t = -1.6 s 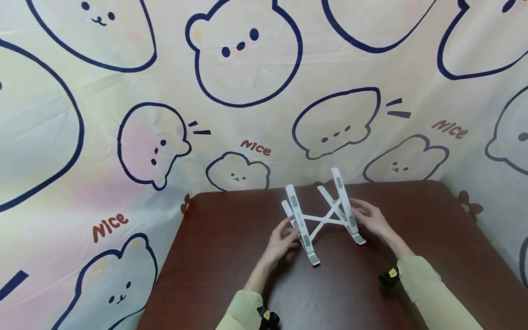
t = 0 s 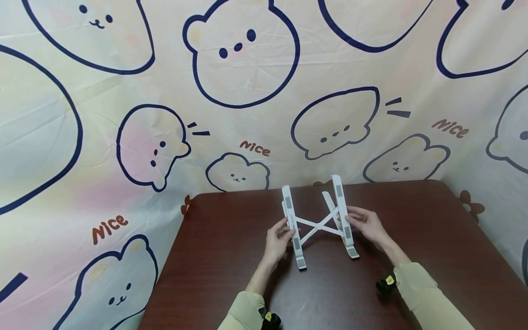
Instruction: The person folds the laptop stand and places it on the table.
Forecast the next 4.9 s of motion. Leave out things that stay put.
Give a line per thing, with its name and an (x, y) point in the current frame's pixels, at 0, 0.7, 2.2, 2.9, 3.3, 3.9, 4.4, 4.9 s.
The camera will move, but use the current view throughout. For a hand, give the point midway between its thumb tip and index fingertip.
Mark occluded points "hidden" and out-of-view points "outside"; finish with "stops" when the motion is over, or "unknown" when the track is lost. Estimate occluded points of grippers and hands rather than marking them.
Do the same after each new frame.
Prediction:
right hand: (340, 212) (340, 214) (336, 217) (336, 218) (333, 219) (333, 218) stops

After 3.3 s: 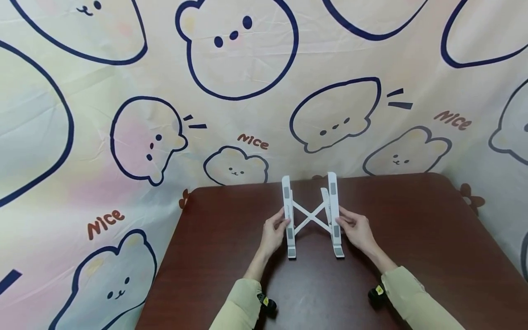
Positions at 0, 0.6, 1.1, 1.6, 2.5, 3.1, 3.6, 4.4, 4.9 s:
right hand: (332, 213) (332, 213) (330, 213) (328, 212) (328, 212) (328, 212) (326, 212) (321, 213) (313, 213)

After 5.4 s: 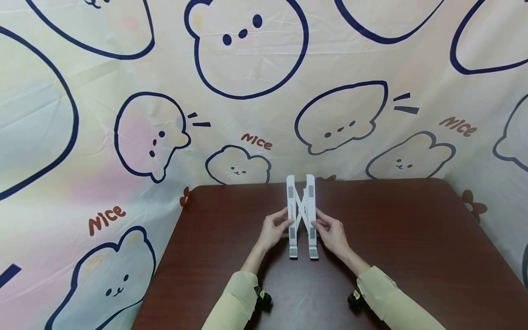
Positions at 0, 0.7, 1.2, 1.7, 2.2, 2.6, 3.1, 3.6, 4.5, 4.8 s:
left hand: (286, 214) (286, 214) (286, 214) (287, 214) (284, 216) (287, 229) (287, 229) (288, 231) (284, 228) (283, 226)
right hand: (308, 215) (301, 214) (298, 215) (298, 215) (306, 210) (308, 190) (297, 185) (299, 185) (302, 185) (305, 186)

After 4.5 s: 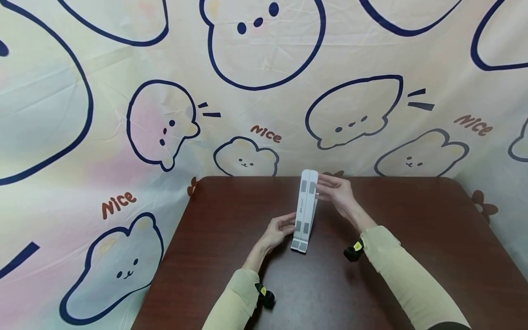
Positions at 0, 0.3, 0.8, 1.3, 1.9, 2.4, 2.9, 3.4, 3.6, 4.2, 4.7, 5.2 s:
white folding laptop stand: (306, 210) (306, 210) (308, 209) (309, 204) (309, 204) (309, 204) (311, 204) stops
left hand: (291, 221) (289, 220) (289, 217) (289, 211) (279, 220) (279, 228) (276, 227) (273, 219) (272, 216) (273, 209) (284, 216) (290, 221)
right hand: (311, 179) (313, 181) (316, 183) (321, 187) (324, 176) (322, 175) (324, 178) (325, 180) (325, 182) (325, 184) (340, 196) (339, 216)

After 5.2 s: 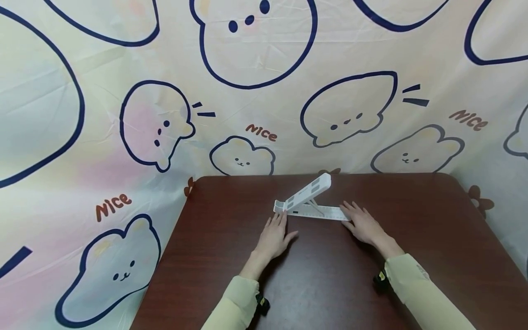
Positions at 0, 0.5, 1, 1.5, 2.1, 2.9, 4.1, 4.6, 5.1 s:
white folding laptop stand: (310, 201) (310, 201) (309, 202) (310, 203) (310, 205) (309, 211) (312, 215) stops
left hand: (287, 220) (288, 217) (287, 212) (288, 211) (295, 215) (302, 223) (303, 227) (304, 233) (297, 220)
right hand: (336, 214) (336, 219) (334, 224) (333, 228) (330, 228) (321, 239) (317, 241) (314, 239) (320, 228)

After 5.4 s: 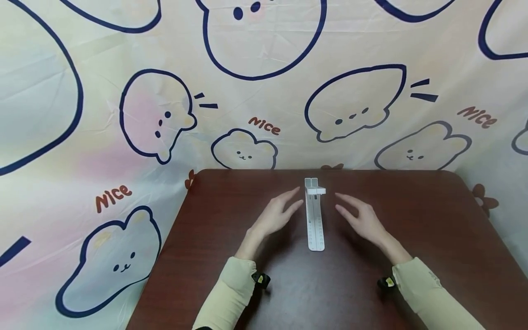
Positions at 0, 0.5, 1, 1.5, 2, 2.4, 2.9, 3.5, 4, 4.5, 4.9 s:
left hand: (296, 194) (304, 190) (305, 190) (305, 176) (305, 163) (304, 161) (302, 164) (298, 183) (302, 186) (302, 193) (301, 189)
right hand: (331, 201) (319, 188) (317, 188) (320, 175) (318, 162) (317, 160) (316, 161) (316, 178) (314, 185) (313, 194) (314, 189)

